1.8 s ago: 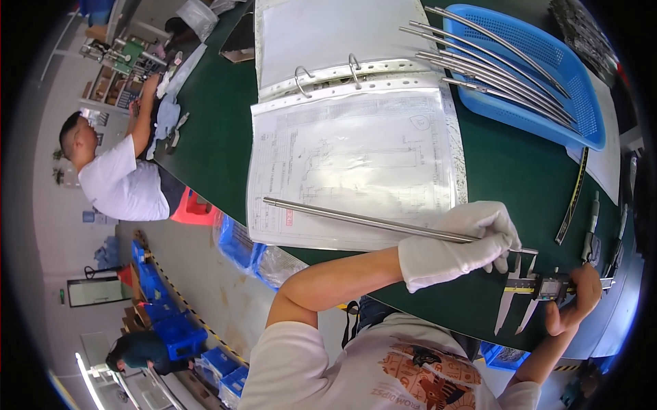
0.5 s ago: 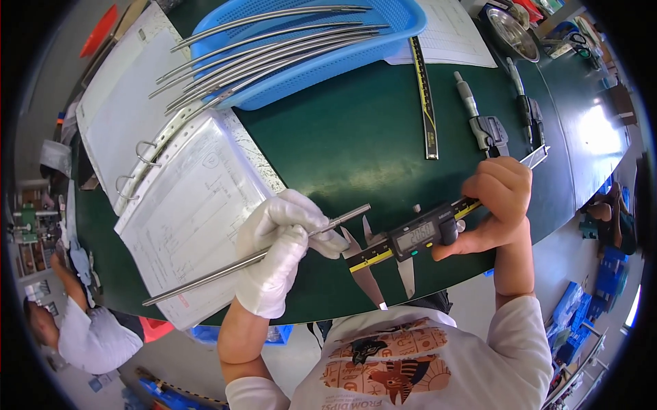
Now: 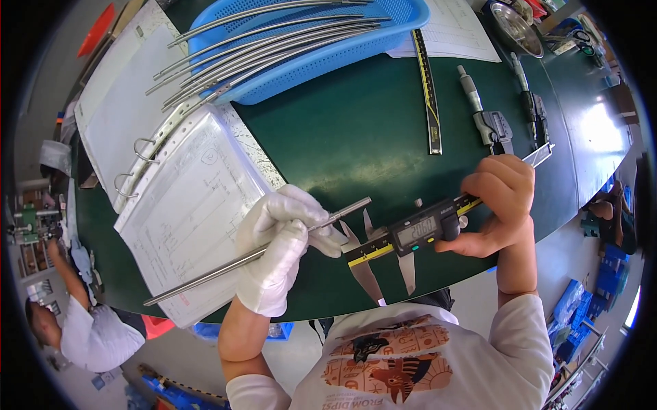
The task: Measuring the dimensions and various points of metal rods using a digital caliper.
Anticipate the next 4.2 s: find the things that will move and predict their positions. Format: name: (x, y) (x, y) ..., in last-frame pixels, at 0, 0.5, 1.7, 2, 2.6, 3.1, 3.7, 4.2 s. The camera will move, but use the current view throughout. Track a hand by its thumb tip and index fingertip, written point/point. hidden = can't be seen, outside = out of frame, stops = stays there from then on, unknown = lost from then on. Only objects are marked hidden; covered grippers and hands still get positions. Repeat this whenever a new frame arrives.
digital caliper: (424, 230) (423, 230) (425, 230) (424, 232) (449, 223) (428, 227) (424, 227) hidden
left hand: (298, 224)/(312, 222) (299, 224)/(312, 225) (307, 231)/(310, 231) (307, 232)/(310, 231) (328, 225)/(334, 224) (313, 228)/(312, 227) stops
right hand: (439, 235)/(477, 194) (438, 236)/(474, 194) (445, 235)/(471, 196) (446, 235)/(470, 198) (456, 230)/(481, 193) (446, 230)/(471, 194) (446, 235)/(469, 195) unknown

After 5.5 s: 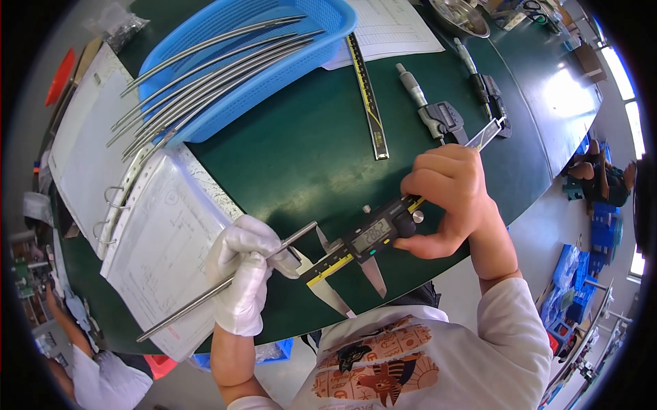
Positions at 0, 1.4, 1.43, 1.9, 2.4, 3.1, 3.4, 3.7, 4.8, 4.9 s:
digital caliper: (379, 232) (196, 260) (195, 259) (220, 296) (227, 254) (261, 139) (349, 69) (428, 83) (394, 234) (391, 231)
steel rod: (227, 283) (369, 316) (369, 317) (377, 321) (379, 322) (337, 299) (287, 286) (261, 290) (252, 292) (251, 291)
left hand: (260, 254)/(270, 251) (406, 242)/(406, 243) (406, 242)/(406, 244) (403, 244)/(404, 250) (404, 244)/(406, 249) (393, 248)/(399, 239) (364, 247)/(379, 231) (351, 249)/(373, 230) (312, 229)/(333, 212) (310, 225)/(332, 208)
right hand: (403, 232)/(423, 195) (215, 268)/(197, 235) (213, 267)/(196, 235) (234, 306)/(225, 268) unknown

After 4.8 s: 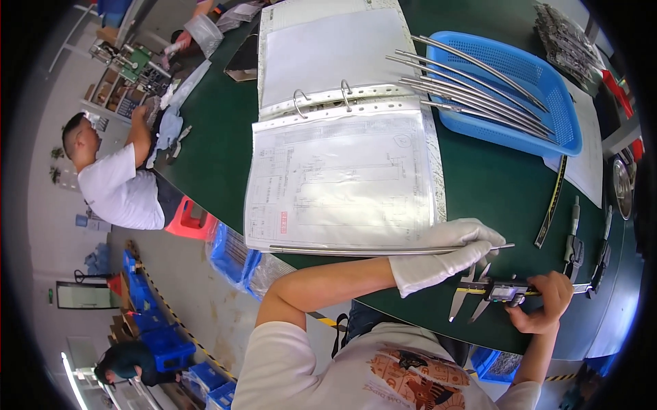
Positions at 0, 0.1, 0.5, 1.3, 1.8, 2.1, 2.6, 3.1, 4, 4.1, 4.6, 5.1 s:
digital caliper: (508, 292) (508, 289) (507, 292) (529, 289) (525, 292) (515, 294) (523, 299) (514, 290) (538, 291) (528, 286) (511, 282) (511, 290)
steel rod: (395, 251) (395, 250) (396, 248) (395, 243) (394, 244) (390, 243) (396, 240) (387, 237) (414, 240) (406, 239) (389, 238) (390, 239)
left hand: (486, 245)/(498, 246) (487, 242)/(499, 243) (486, 242)/(496, 242) (479, 245)/(492, 245) (479, 247)/(492, 248) (480, 239)/(490, 241) (485, 243)/(492, 247) (465, 239)/(475, 241) (490, 247)/(497, 248) (491, 246)/(496, 247) (467, 236)/(475, 238) (463, 243)/(472, 246)
right hand: (510, 301)/(535, 284) (509, 299)/(535, 281) (507, 305)/(538, 286) (520, 301)/(561, 293) (519, 301)/(560, 295) (512, 303)/(554, 292) (513, 309)/(556, 294) (519, 297)/(555, 290) (523, 304)/(556, 288) (523, 304)/(556, 286) (514, 289)/(550, 280) (518, 298)/(549, 288)

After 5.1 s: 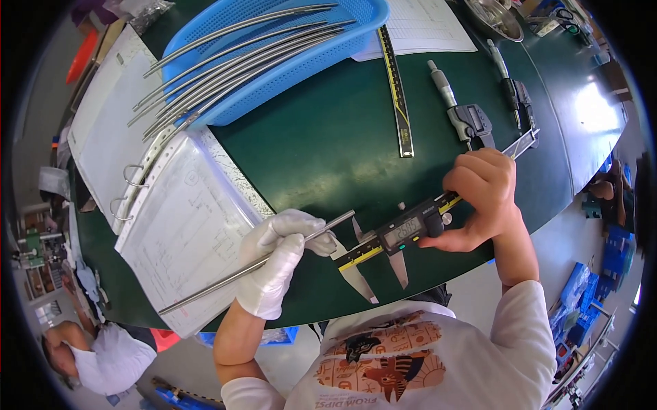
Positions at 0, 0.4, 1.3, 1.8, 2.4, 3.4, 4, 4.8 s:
digital caliper: (410, 229) (409, 228) (421, 229) (435, 212) (421, 212) (428, 189) (419, 210) (418, 208)
steel rod: (258, 263) (255, 264) (211, 216) (199, 75) (235, 56) hidden hidden hidden
steel rod: (236, 26) (236, 26) (236, 26) (236, 26) (245, 35) (190, 154) (250, 231) (254, 234)
left hand: (298, 238)/(317, 227) (296, 239)/(315, 229) (263, 154)/(283, 145) (254, 16)/(271, 12) (171, 60)/(167, 63) (192, 107)/(243, 104) (243, 205)/(282, 200) (246, 212)/(288, 205)
right hand: (426, 230)/(463, 193) (427, 231)/(461, 194) (434, 243)/(485, 200) (443, 217)/(496, 189) (433, 216)/(488, 193) (441, 200)/(486, 175) (427, 219)/(471, 185) (428, 217)/(471, 179)

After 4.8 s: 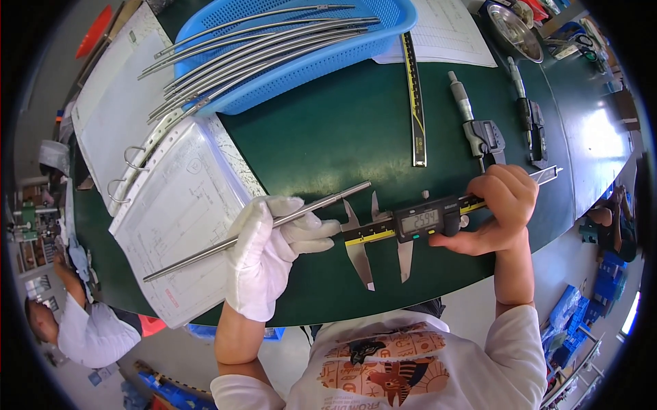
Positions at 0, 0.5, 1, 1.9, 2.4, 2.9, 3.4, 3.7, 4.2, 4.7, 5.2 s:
digital caliper: (426, 219) (427, 219) (424, 223) (425, 234) (425, 232) (425, 231) (425, 229) (425, 229) (425, 229) (414, 226) (434, 219)
steel rod: (257, 231) (259, 230) (259, 233) (255, 230) (257, 233) (259, 236) (260, 236) (259, 239) (259, 239) (254, 240) (227, 250)
right hand: (434, 229)/(481, 196) (435, 228)/(481, 197) (434, 230)/(484, 204) stops

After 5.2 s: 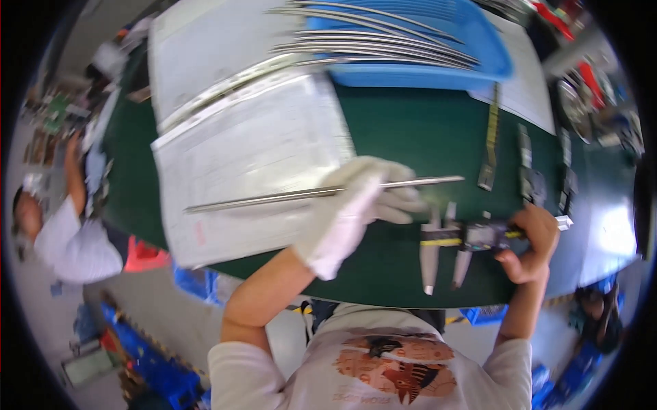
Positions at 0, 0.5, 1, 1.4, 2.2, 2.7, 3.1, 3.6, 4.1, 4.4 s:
digital caliper: (485, 236) (474, 237) (473, 237) (474, 237) (480, 236) (475, 243) stops
steel rod: (326, 192) (341, 187) (349, 191) (353, 191) stops
left hand: (379, 168)/(404, 177) (357, 166)/(386, 181) (362, 168)/(384, 185) (366, 167)/(386, 187) (365, 169)/(384, 189) (364, 166)/(380, 185) (365, 167)/(383, 188) (363, 169)/(384, 188) stops
right hand: (492, 255)/(517, 227) (482, 250)/(525, 235) (484, 247)/(516, 233) (485, 248)/(516, 233) (489, 250)/(514, 231) (480, 263)/(520, 234) (479, 258)/(518, 233) (480, 258)/(517, 235) (482, 255)/(516, 236) (484, 255)/(517, 236)

